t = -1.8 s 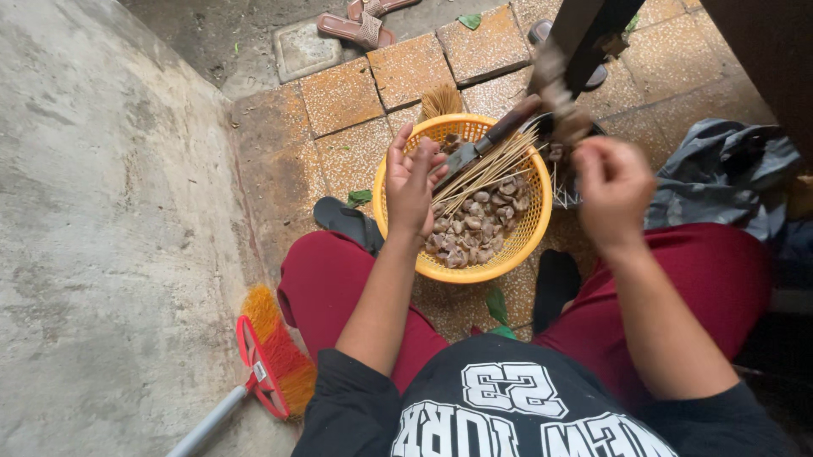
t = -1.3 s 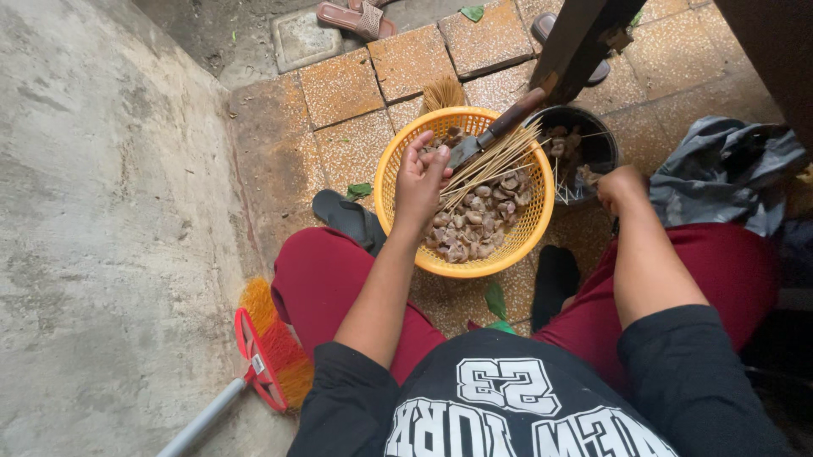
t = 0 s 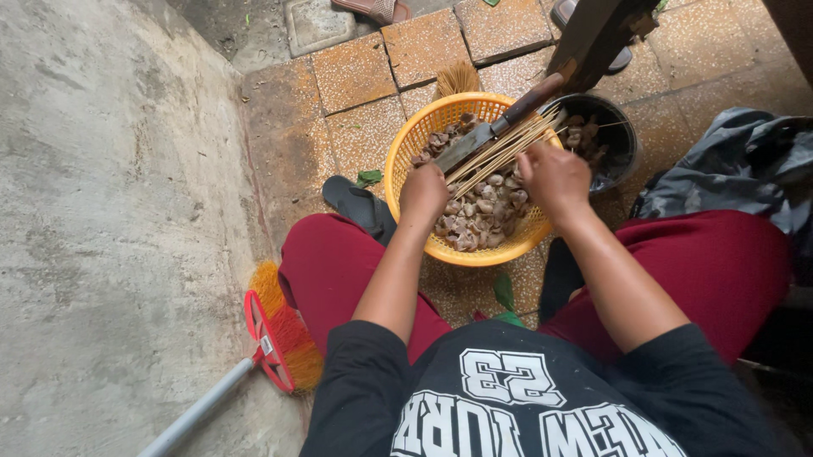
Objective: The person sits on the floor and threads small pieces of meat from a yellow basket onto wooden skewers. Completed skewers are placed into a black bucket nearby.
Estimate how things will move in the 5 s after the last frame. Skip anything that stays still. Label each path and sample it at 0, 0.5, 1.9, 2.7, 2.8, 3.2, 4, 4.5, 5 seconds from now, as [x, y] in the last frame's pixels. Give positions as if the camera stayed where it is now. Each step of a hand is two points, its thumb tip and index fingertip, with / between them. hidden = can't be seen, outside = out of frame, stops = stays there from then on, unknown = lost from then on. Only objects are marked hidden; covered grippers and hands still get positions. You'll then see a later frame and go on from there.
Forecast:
wooden skewer: hidden [567, 102] [502, 172] [508, 171] [509, 171] [508, 172] [499, 170] [488, 176] [493, 168]
left hand: [437, 179]/[440, 181] [440, 191]/[441, 185] [453, 148]/[440, 118] [458, 143]/[450, 128] [461, 146]/[454, 127] [464, 143]/[462, 124] [457, 136]/[461, 122] stops
right hand: [518, 155]/[529, 157] [573, 131]/[585, 112] [519, 190]/[508, 172] [523, 189]/[516, 170] [523, 190]/[515, 171] [521, 190]/[516, 173] [512, 186]/[502, 173] [501, 185]/[484, 186] [500, 179]/[490, 176]

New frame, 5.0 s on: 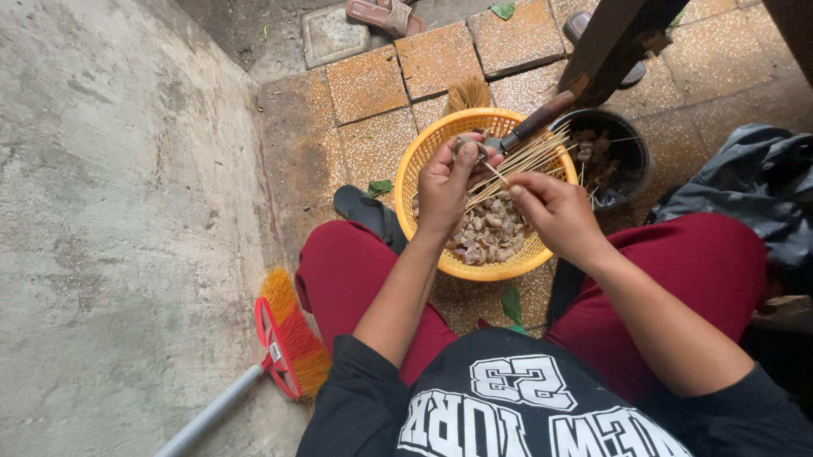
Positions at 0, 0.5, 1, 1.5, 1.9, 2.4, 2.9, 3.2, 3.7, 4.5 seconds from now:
wooden skewer: [504, 182] [509, 174] [506, 179] [497, 171] [497, 178] [500, 174] [495, 176] [499, 167] [509, 165] [608, 132]
small piece of meat: [469, 149] [461, 145] [472, 148] [451, 143] [462, 144] [448, 144] [465, 145] [488, 156] [494, 152] [607, 128]
left hand: [468, 147]/[478, 138] [457, 141]/[470, 136] [471, 148]/[486, 140] [452, 141]/[461, 132] [461, 147]/[477, 137] [452, 142]/[455, 128] [470, 148]/[481, 133] [494, 161]/[503, 147] [500, 155]/[499, 136] [478, 218]/[481, 215]
right hand: [512, 192]/[502, 188] [514, 184]/[516, 176] [515, 185]/[507, 189] [506, 181]/[507, 172] [508, 188]/[502, 189] [509, 187]/[512, 175] [513, 184]/[504, 190] [514, 177]/[501, 173] [520, 172]/[518, 175] [618, 152]/[620, 151]

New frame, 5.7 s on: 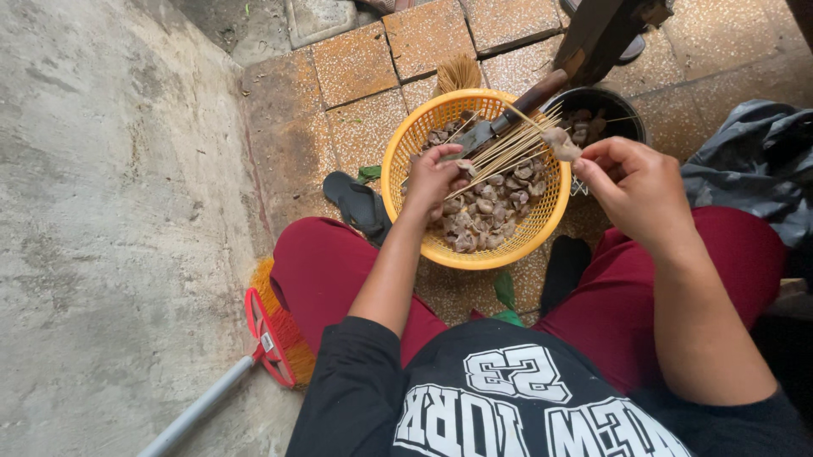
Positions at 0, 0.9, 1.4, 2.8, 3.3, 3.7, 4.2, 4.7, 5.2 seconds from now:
wooden skewer: [563, 146] [521, 177] [523, 173] [517, 164] [511, 175] [509, 171] [509, 176] [505, 174] [510, 168]
small piece of meat: [560, 143] [525, 180] [526, 175] [518, 170] [508, 173] [508, 174] [507, 178] [505, 179] [512, 170]
small piece of meat: [464, 165] [452, 145] [456, 144] [476, 144] [463, 134] [454, 134] [455, 140] [472, 153] [486, 150]
left hand: [464, 163]/[463, 150] [449, 151]/[444, 132] [459, 151]/[450, 129] [486, 156]/[473, 137] [452, 138]/[450, 127] [443, 134]/[443, 123] [436, 141]/[445, 131] [466, 162]/[475, 153] [464, 155]/[468, 142]
right hand: [578, 164]/[584, 158] [545, 189]/[552, 184] [544, 183]/[552, 180] [534, 183]/[536, 180] [527, 189]/[528, 185] [529, 187]/[534, 184] [529, 188]/[530, 183] [528, 189]/[530, 185] [532, 182]/[534, 173]

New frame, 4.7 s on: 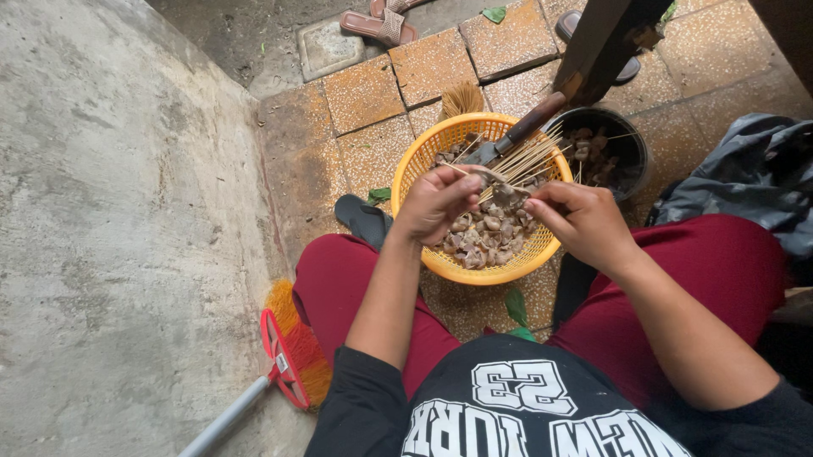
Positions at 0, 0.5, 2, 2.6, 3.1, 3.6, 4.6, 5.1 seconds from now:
wooden skewer: [508, 190] [512, 184] [609, 124] [544, 174] [533, 177] [528, 182] [524, 184] [519, 181]
small piece of meat: [508, 196] [515, 187] [611, 128] [545, 176] [538, 181] [533, 186] [527, 187] [520, 182]
small piece of meat: [475, 171] [488, 168] [598, 98] [519, 158] [508, 165] [504, 169] [500, 167] [493, 161]
small piece of meat: hidden hidden [543, 219] [471, 166] [455, 153] [450, 149] [455, 147] [465, 145]
left hand: [470, 180]/[478, 171] [468, 173]/[471, 161] [542, 228]/[545, 211] [477, 164]/[478, 157] [456, 158]/[456, 135] [442, 150]/[444, 134] [452, 148]/[448, 129] [466, 154]/[440, 121]
right hand: [531, 205]/[532, 201] [534, 198]/[536, 189] [630, 151]/[634, 146] [573, 188]/[576, 181] [564, 191]/[565, 185] [559, 195]/[559, 188] [549, 201]/[550, 194] [541, 199]/[539, 193]

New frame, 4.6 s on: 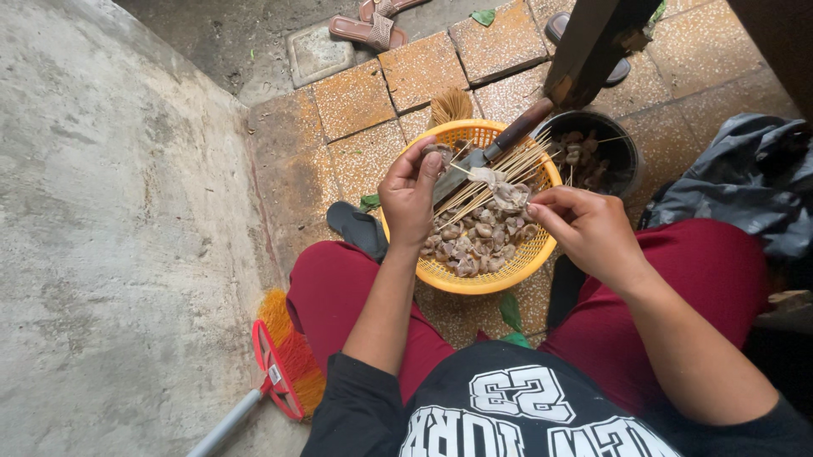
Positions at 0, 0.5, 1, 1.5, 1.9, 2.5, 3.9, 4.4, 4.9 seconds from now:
wooden skewer: [508, 193] [502, 190] [501, 186] [502, 187] [504, 179] [499, 191] [499, 194] [497, 197] [497, 205]
small piece of meat: [511, 196] [504, 191] [502, 190] [505, 191] [508, 183] [502, 195] [504, 197] [501, 199] [500, 208]
small piece of meat: [484, 176] [477, 171] [473, 167] [476, 169] [481, 164] [473, 171] [472, 182] [472, 180] [469, 186]
left hand: [435, 158]/[431, 138] [449, 164]/[422, 131] [445, 167]/[412, 124] [389, 154]/[404, 132] [433, 171]/[425, 129] [446, 177]/[428, 136] [416, 160]/[416, 146] [416, 160]/[422, 145] [429, 161]/[437, 148]
right hand: [533, 209]/[534, 202] [525, 208]/[523, 201] [526, 205]/[528, 195] [529, 205]/[530, 195] [528, 202]/[532, 191] [525, 210]/[528, 199] [527, 208]/[532, 201] [522, 213]/[524, 204] [524, 223]/[517, 230]

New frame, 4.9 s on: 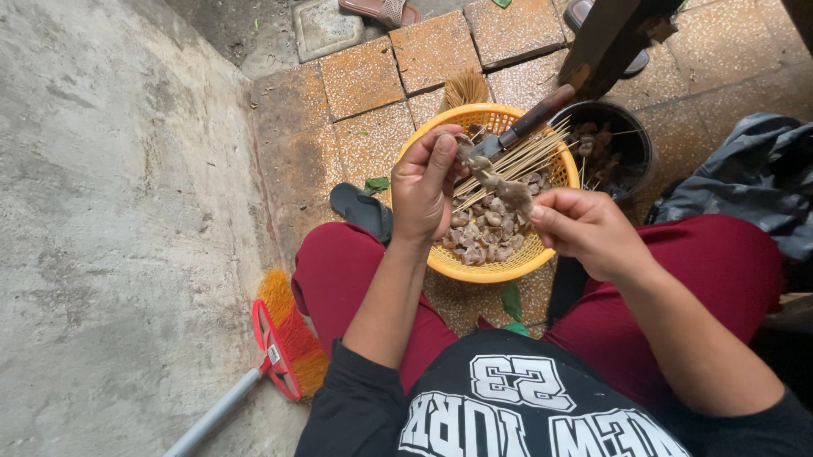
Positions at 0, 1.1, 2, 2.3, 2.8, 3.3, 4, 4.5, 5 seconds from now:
wooden skewer: [512, 193] [508, 184] [650, 168] hidden hidden hidden hidden hidden hidden
small piece of meat: [514, 196] [506, 184] [649, 168] hidden hidden hidden hidden hidden hidden
small piece of meat: [484, 171] [483, 164] [634, 159] hidden hidden hidden hidden hidden hidden
small piece of meat: [462, 147] [457, 148] [623, 151] hidden hidden hidden hidden hidden hidden
wooden skewer: hidden hidden hidden hidden hidden hidden [551, 154] [504, 184] [504, 181]
small piece of meat: hidden hidden hidden hidden hidden hidden [449, 188] [451, 141] [434, 135]
left hand: [446, 144]/[455, 130] [437, 140]/[449, 130] [443, 146]/[448, 133] [449, 146]/[459, 137] [452, 157]/[457, 145] [436, 181]/[435, 181] [453, 203]/[459, 192] [437, 145]/[445, 131] [429, 143]/[427, 126]
right hand: [539, 212]/[531, 219] [539, 203]/[529, 203] [664, 179]/[664, 172] [604, 157]/[614, 134] [521, 190]/[514, 189] [523, 183]/[515, 178] [570, 176]/[564, 157] [525, 205]/[514, 183] [523, 199]/[516, 181]

